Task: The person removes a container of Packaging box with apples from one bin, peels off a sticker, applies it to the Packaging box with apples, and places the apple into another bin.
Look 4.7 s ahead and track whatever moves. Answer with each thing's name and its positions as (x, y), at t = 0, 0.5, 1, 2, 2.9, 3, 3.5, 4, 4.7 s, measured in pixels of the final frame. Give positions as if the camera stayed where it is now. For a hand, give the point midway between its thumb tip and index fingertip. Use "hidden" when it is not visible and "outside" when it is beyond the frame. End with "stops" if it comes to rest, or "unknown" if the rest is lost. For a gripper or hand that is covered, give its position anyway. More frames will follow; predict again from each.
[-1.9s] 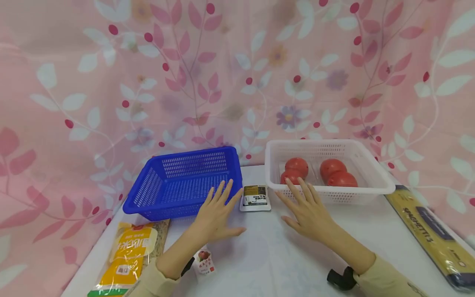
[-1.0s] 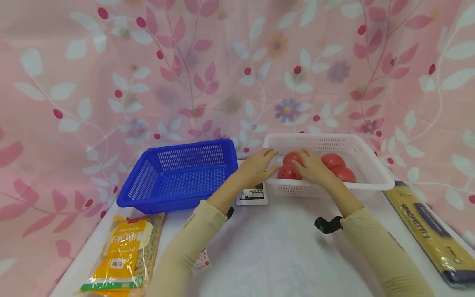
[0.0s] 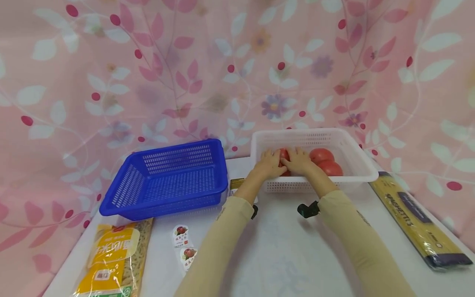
clear plastic box of red fruit: (284, 163) (282, 162) (281, 162) (281, 159) (278, 144) (276, 144) (262, 156) (240, 195) (237, 239)
left hand: (282, 158) (279, 159) (279, 159) (284, 158) (279, 139) (277, 139) (261, 155) (239, 201) (234, 250)
right hand: (283, 153) (281, 153) (281, 153) (282, 150) (283, 131) (281, 131) (266, 147) (248, 190) (244, 235)

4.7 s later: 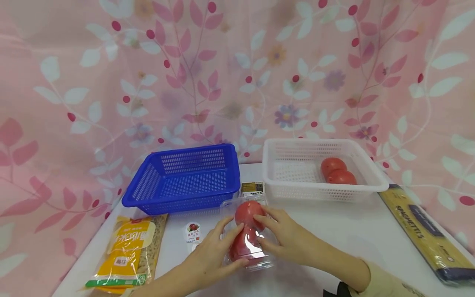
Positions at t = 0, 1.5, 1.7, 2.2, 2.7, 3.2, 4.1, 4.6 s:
sticker backing strip: (194, 243) (194, 243) (194, 243) (194, 243) (209, 248) (211, 245) (212, 199) (222, 184)
fruit label sticker: (193, 232) (193, 232) (193, 232) hidden hidden hidden hidden (229, 200)
left hand: (245, 244) (215, 223) (205, 225) (200, 241) (202, 243) (205, 248) (205, 220) (231, 213)
right hand: (255, 231) (259, 236) (260, 233) (259, 228) (258, 231) (257, 234) (258, 226) (247, 205)

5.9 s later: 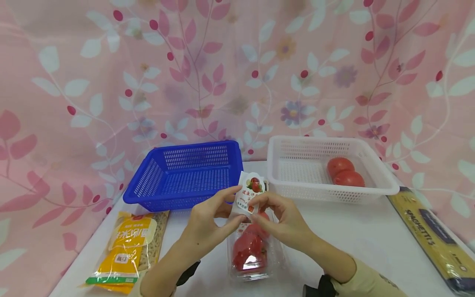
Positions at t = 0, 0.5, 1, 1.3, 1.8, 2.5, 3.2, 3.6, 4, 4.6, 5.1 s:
sticker backing strip: (244, 207) (247, 215) (243, 230) (237, 235) (198, 261) (194, 254) stops
fruit label sticker: (250, 194) (253, 194) (250, 200) (255, 202) (256, 205) (252, 221) (252, 226) (254, 228) stops
left hand: (242, 206) (247, 211) (239, 220) (229, 231) (207, 238) (197, 247) (224, 226) (253, 239) (253, 251) (239, 260) (244, 251)
right hand: (250, 213) (252, 210) (258, 208) (262, 206) (266, 206) (259, 228) (257, 237) (257, 240) (256, 248) (267, 259) (260, 241)

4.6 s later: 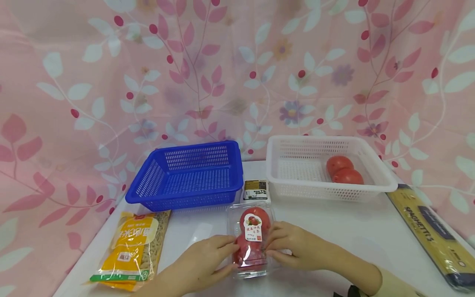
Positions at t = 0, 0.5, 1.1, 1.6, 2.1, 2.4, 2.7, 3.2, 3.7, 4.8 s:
clear plastic box of red fruit: (252, 239) (252, 238) (252, 239) (249, 238) (234, 215) (218, 193) (210, 179) (206, 161) (209, 165) (210, 173)
fruit label sticker: (253, 228) (252, 228) (253, 229) (249, 225) (236, 201) (220, 181) (212, 168) (206, 150) (211, 157) (211, 166)
left hand: (238, 256) (243, 248) (252, 254) (247, 252) (230, 232) (216, 212) (208, 195) (202, 171) (207, 173) (207, 180)
right hand: (265, 255) (259, 238) (254, 253) (250, 250) (237, 227) (220, 207) (210, 191) (204, 168) (208, 169) (207, 180)

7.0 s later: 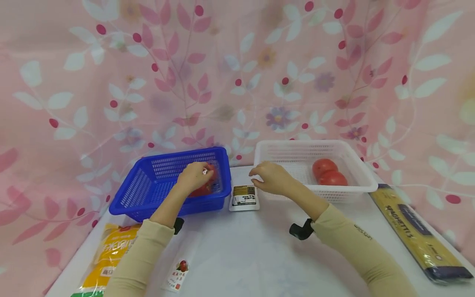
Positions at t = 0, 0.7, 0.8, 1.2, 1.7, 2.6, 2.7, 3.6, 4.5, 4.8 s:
clear plastic box of red fruit: (329, 173) (329, 173) (329, 173) (328, 171) (328, 170) (325, 171) (325, 171) (322, 171) (314, 161) (303, 159)
left hand: (210, 171) (281, 168) (291, 169) (321, 172) (331, 173) (324, 175) (323, 175) (324, 175) (318, 161) (308, 159)
right hand: (250, 180) (310, 164) (317, 165) (326, 166) (322, 169) (324, 170) (325, 170) (323, 170) (315, 155) (305, 153)

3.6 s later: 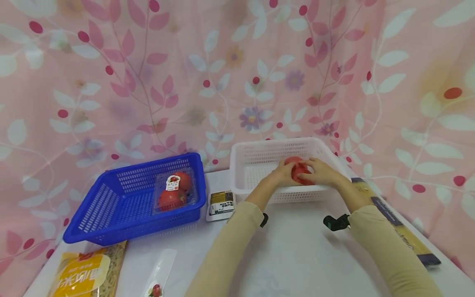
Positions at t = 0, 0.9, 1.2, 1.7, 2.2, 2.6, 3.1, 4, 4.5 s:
clear plastic box of red fruit: (298, 171) (289, 162) (278, 161) (256, 169) (232, 192) (218, 218) (217, 254) (220, 264) (221, 264)
left hand: (300, 174) (293, 161) (282, 161) (258, 170) (229, 198) (216, 231) (213, 271) (212, 286) (194, 292)
right hand: (299, 169) (290, 155) (280, 155) (261, 166) (242, 194) (230, 225) (230, 260) (236, 269) (239, 268)

